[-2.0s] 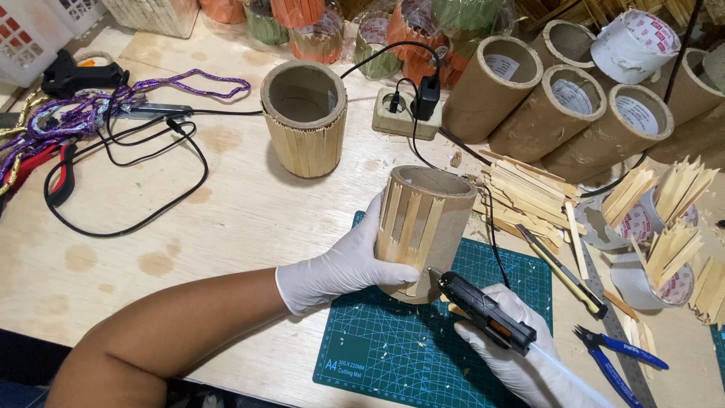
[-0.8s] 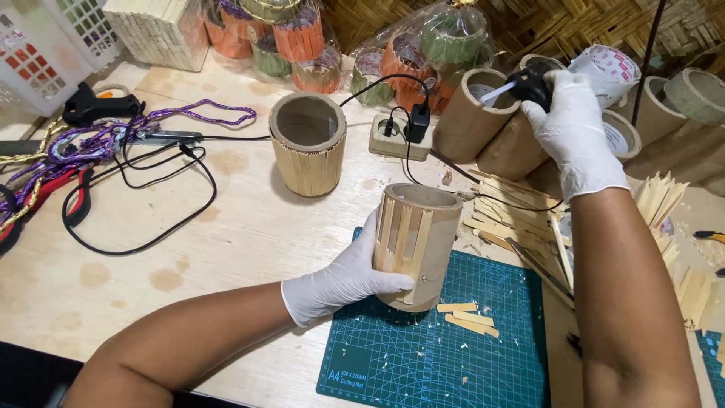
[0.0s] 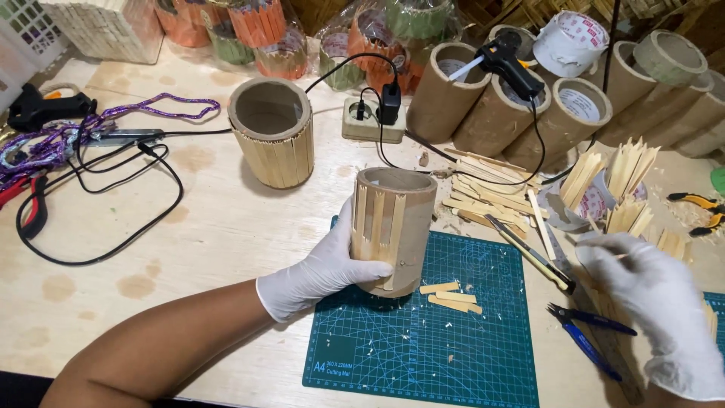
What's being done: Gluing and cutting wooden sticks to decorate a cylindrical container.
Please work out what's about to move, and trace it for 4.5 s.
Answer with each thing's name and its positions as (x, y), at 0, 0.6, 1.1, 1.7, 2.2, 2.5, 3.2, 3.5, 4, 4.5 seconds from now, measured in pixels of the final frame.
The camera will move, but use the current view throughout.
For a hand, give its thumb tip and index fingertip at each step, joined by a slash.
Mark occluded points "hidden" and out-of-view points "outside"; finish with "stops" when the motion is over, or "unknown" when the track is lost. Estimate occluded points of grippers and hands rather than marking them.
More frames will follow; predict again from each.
cardboard tube partly covered with sticks: (392, 232) (381, 202) stops
yellow and black utility knife: (535, 257) (535, 257) (535, 257) (515, 253) (509, 236) (496, 262) (503, 294) (498, 295) (483, 294) (466, 319)
blue-handled cutting pliers: (585, 331) (585, 331) (588, 341) (604, 344) (630, 350) stops
small stack of short wooden sticks: (455, 298) (455, 298) (455, 298) (453, 305) (447, 276) (447, 280) (446, 279) (448, 288) (442, 287) (451, 309)
short flat wooden stick: (438, 288) (438, 288) (438, 288) (445, 297) (472, 257) stops
left hand: (394, 269)/(380, 193) (387, 254)/(339, 146) (378, 271)/(331, 163) (437, 312)/(423, 295) (436, 286)/(433, 280) (436, 290)/(438, 284) (440, 283)/(453, 275) (444, 290)/(455, 290) (437, 286)/(436, 298) (448, 310)/(430, 322)
right hand: (592, 255)/(581, 251) (593, 308)/(582, 296) (580, 356)/(579, 311) (545, 292)/(537, 266) (509, 257)/(499, 259) (473, 277)/(470, 265) (480, 306)/(475, 282) (473, 299)/(461, 292) (475, 302)/(455, 294) (474, 322)/(449, 324)

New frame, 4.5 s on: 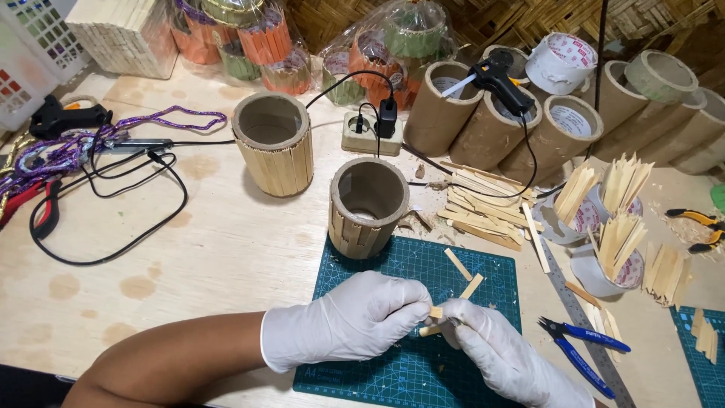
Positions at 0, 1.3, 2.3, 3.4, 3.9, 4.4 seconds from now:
yellow and black utility knife: (453, 325) (471, 301) hidden hidden hidden hidden
small stack of short wooden sticks: (434, 312) (468, 285) (465, 277) (469, 279) stops
left hand: (428, 310)/(413, 323) (460, 282)/(446, 295) (456, 276)/(442, 284) (460, 277)/(447, 290) (464, 280)/(448, 296) (463, 282)/(447, 290)
right hand: (457, 325)/(434, 328) (486, 295)/(444, 290) (471, 292)/(451, 282) stops

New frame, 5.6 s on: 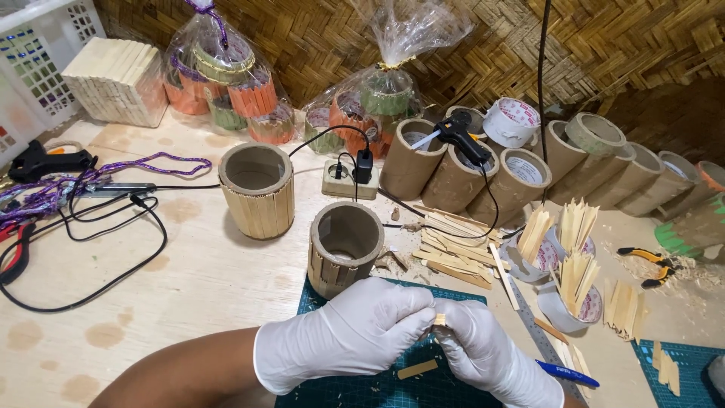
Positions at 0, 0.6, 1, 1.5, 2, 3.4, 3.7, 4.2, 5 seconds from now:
small stack of short wooden sticks: (438, 320) (443, 318) (440, 313) (442, 321) (428, 323) (439, 335) (446, 344) (438, 326) (439, 324)
left hand: (433, 317)/(415, 330) (436, 309)/(429, 345) (434, 309)/(422, 326) (435, 317)/(423, 331) (424, 316)/(403, 331) (435, 328)/(419, 342) (438, 338)/(423, 352) (429, 326)/(421, 324) (431, 322)/(418, 325)
right hand: (436, 330)/(425, 327) (467, 342)/(444, 342) (451, 323)/(430, 321) (449, 329)/(427, 326) (435, 331)/(409, 334) (433, 341)/(428, 347) (448, 351)/(422, 354) (453, 333)/(429, 327) (451, 336)/(430, 327)

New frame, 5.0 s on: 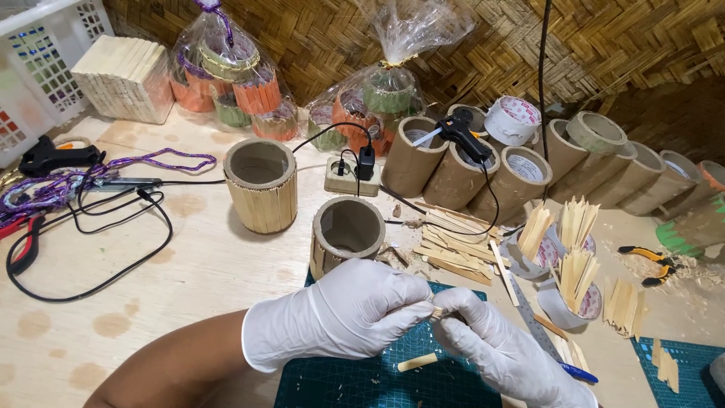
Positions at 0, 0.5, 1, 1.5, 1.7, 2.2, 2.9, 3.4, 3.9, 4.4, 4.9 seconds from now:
right hand: (449, 325)/(429, 316) (443, 321)/(425, 316) (452, 313)/(450, 308) (445, 316)/(431, 304) (445, 317)/(429, 300) (443, 318)/(428, 299) (443, 318)/(430, 300) (444, 318)/(429, 300) (439, 318)/(424, 307) stops

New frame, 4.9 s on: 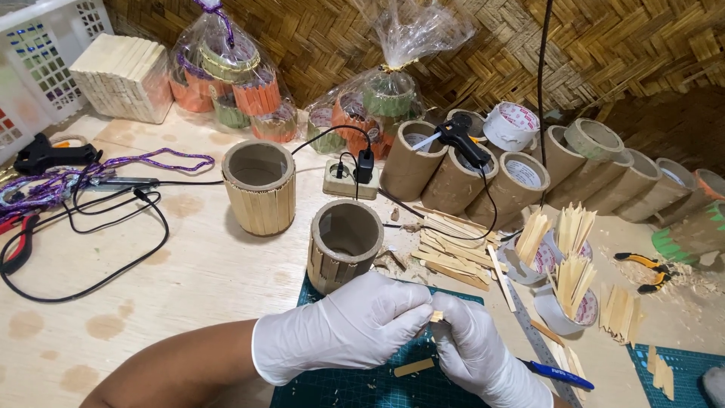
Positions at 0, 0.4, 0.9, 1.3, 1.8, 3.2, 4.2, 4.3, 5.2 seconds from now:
small stack of short wooden sticks: (436, 316) (436, 315) (437, 318) (439, 319) (429, 312) (434, 329) (435, 334) (434, 334) (440, 327)
left hand: (431, 310)/(412, 327) (431, 313)/(416, 325) (429, 313)/(421, 329) (432, 314)/(415, 329) (423, 306)/(402, 319) (426, 323)/(406, 331) (429, 326)/(413, 340) (429, 326)/(415, 338) (436, 319)/(416, 330)
right hand: (434, 320)/(424, 316) (434, 323)/(425, 315) (436, 325)/(419, 301) (438, 328)/(426, 297) (445, 327)/(429, 310) (437, 332)/(417, 319) (430, 338)/(412, 332) (430, 339)/(416, 336) (446, 336)/(432, 313)

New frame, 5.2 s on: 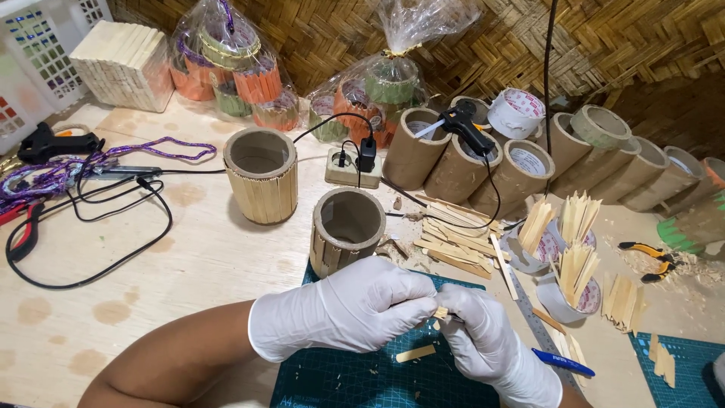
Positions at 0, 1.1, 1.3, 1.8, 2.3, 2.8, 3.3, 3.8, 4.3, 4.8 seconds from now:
small stack of short wooden sticks: (441, 313) (432, 298) (431, 299) (431, 299) (436, 303) stops
left hand: (437, 305)/(416, 316) (425, 298)/(410, 296) (423, 299)/(411, 296) (423, 297)/(407, 300) (426, 297)/(418, 301) (428, 300)/(418, 305) (428, 296)/(408, 302) (429, 295)/(409, 303) stops
right hand: (447, 322)/(433, 300) (444, 309)/(422, 299) (445, 310)/(424, 296) (450, 314)/(437, 300) (449, 314)/(432, 302) (451, 312)/(433, 295) (455, 313)/(441, 305) (443, 308)/(430, 289) stops

